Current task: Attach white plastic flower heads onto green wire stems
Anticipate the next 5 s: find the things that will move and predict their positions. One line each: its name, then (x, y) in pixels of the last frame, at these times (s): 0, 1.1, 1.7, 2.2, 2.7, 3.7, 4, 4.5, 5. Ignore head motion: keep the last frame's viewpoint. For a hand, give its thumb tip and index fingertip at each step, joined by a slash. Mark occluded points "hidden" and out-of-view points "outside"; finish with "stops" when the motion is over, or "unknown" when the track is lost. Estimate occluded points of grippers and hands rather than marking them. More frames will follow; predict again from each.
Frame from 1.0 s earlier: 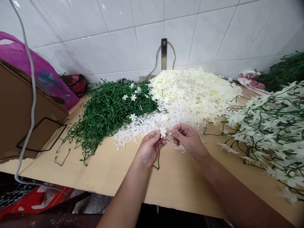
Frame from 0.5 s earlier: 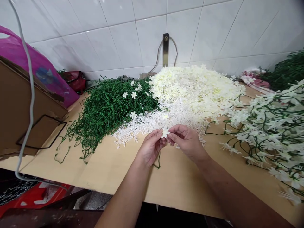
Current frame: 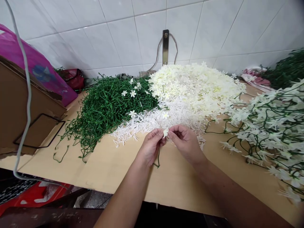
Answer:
green wire stem: (158, 156) (158, 156) (157, 161) (158, 157) (154, 145) (152, 159) (151, 162) (152, 161) (151, 160)
white plastic flower head: (166, 132) (167, 133) (165, 135) (168, 136) (163, 138) (159, 143) (157, 144) (156, 145) (157, 143)
left hand: (165, 131)/(163, 136) (166, 131)/(164, 132) (166, 134)/(163, 136) (158, 148)/(154, 149) (150, 149)/(152, 150) (157, 142)/(153, 148) (155, 141)/(152, 148) stops
right hand: (168, 133)/(168, 135) (167, 132)/(168, 136) (164, 134)/(166, 137) (167, 135)/(170, 135) (165, 139)/(166, 141) (161, 142)/(162, 144) (159, 143)/(160, 145) (158, 146)/(159, 148) (157, 145)/(158, 145)

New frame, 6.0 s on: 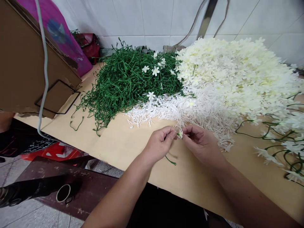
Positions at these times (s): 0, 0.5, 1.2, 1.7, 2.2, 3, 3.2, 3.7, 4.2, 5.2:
green wire stem: (166, 156) (165, 156) (166, 155) (165, 156) (167, 157) (168, 158) (170, 158) (169, 152) (163, 154) (173, 152)
white plastic flower head: (181, 134) (178, 137) (180, 134) (177, 137) (179, 134) (179, 133) (185, 134) (184, 147) (184, 160) (184, 151)
left hand: (177, 132)/(176, 140) (176, 135)/(173, 143) (177, 130)/(174, 140) (176, 134)/(173, 142) (176, 132)/(173, 141) (175, 132)/(175, 138) (172, 152)/(180, 141) (160, 155)/(164, 154) (167, 142)/(164, 136) (185, 127)/(184, 121)
right hand: (181, 136)/(181, 136) (179, 140)/(179, 139) (182, 137)/(181, 139) (182, 139)/(181, 142) (181, 137)/(181, 140) (182, 137)/(182, 140) (187, 139)/(188, 142) (192, 150)/(194, 153) (231, 128)/(228, 129) (207, 121)/(207, 122)

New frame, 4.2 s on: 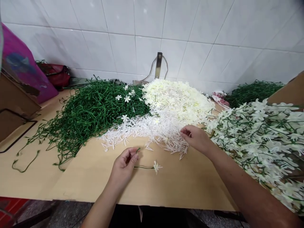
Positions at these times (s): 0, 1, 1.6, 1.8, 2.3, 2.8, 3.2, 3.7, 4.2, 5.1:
green wire stem: (139, 167) (147, 162) stops
white plastic flower head: (156, 167) (156, 160) stops
white plastic flower head: hidden (162, 133) (159, 134) (157, 136) (150, 135) (147, 135) (147, 136) (149, 137) (148, 139) (150, 139)
left hand: (141, 154)/(139, 151) (152, 140)/(152, 135) (154, 134)/(152, 136) (158, 135)/(155, 134) (149, 134)/(147, 134) (146, 135)/(144, 135) (146, 136)/(144, 135) (148, 136)/(146, 136) (148, 137)/(147, 137) (149, 140)/(149, 139)
right hand: (182, 135)/(182, 136) (166, 132)/(167, 133) (160, 132)/(163, 133) (158, 133)/(161, 134) (167, 127)/(170, 132) (158, 138)/(156, 139) (160, 132)/(160, 132) (161, 130)/(162, 130) (154, 138)/(154, 140) (154, 138)/(152, 140)

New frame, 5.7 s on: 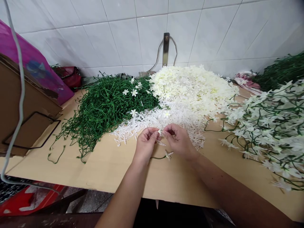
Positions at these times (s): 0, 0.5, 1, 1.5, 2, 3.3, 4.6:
green wire stem: (157, 158) (157, 158) (157, 158) (157, 158) (157, 158) (151, 162) (150, 161)
white plastic flower head: (168, 155) (168, 155) (168, 155) (168, 155) (168, 155) (158, 175) (158, 168)
white plastic flower head: (160, 132) (161, 133) (161, 134) (161, 133) (161, 132) (162, 139) (159, 138)
left hand: (160, 131)/(158, 130) (161, 131)/(160, 131) (163, 133)/(161, 132) (161, 131)/(160, 133) (162, 132)/(159, 134) (159, 143)/(156, 143) (157, 140)/(157, 141)
right hand: (164, 132)/(164, 134) (166, 133)/(165, 135) (165, 134)/(164, 135) (163, 134)/(163, 135) (161, 135)/(162, 131) (163, 142)/(166, 143) (159, 139)/(162, 140)

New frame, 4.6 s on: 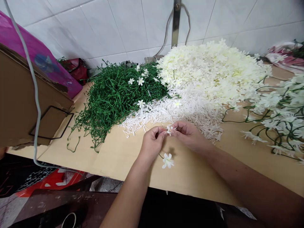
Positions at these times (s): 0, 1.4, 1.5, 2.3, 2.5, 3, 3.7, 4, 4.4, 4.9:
white plastic flower head: (168, 161) (161, 161) (161, 160) (164, 158) (165, 159) (166, 159) (163, 160) (162, 160) (164, 160) (158, 161)
left hand: (167, 133)/(167, 134) (169, 131)/(168, 137) stops

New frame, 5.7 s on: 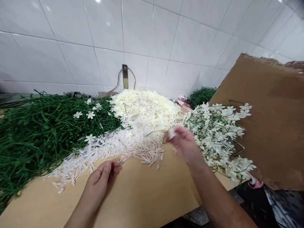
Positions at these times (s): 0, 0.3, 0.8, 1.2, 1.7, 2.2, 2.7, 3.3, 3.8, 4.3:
green wire stem: (154, 132) (170, 143) hidden hidden hidden hidden hidden hidden hidden hidden
white plastic flower head: (171, 134) (180, 152) hidden hidden hidden hidden hidden hidden hidden hidden
pile of thin white plastic flower parts: (121, 146) (121, 146) (117, 148) (116, 146) (106, 143) (109, 147) (114, 145) stops
left hand: (113, 162)/(117, 166) (118, 164)/(120, 170) (117, 166)/(119, 175) (119, 166)/(120, 176) (122, 165)/(123, 174) stops
right hand: (170, 134)/(171, 133) (193, 123)/(191, 120) (137, 160)/(136, 151) (132, 152)/(142, 134) (112, 145)/(125, 129) (135, 131)/(135, 128) (143, 125)/(144, 123) (148, 130)/(145, 130) (149, 129)/(147, 129) (146, 130)/(147, 127)

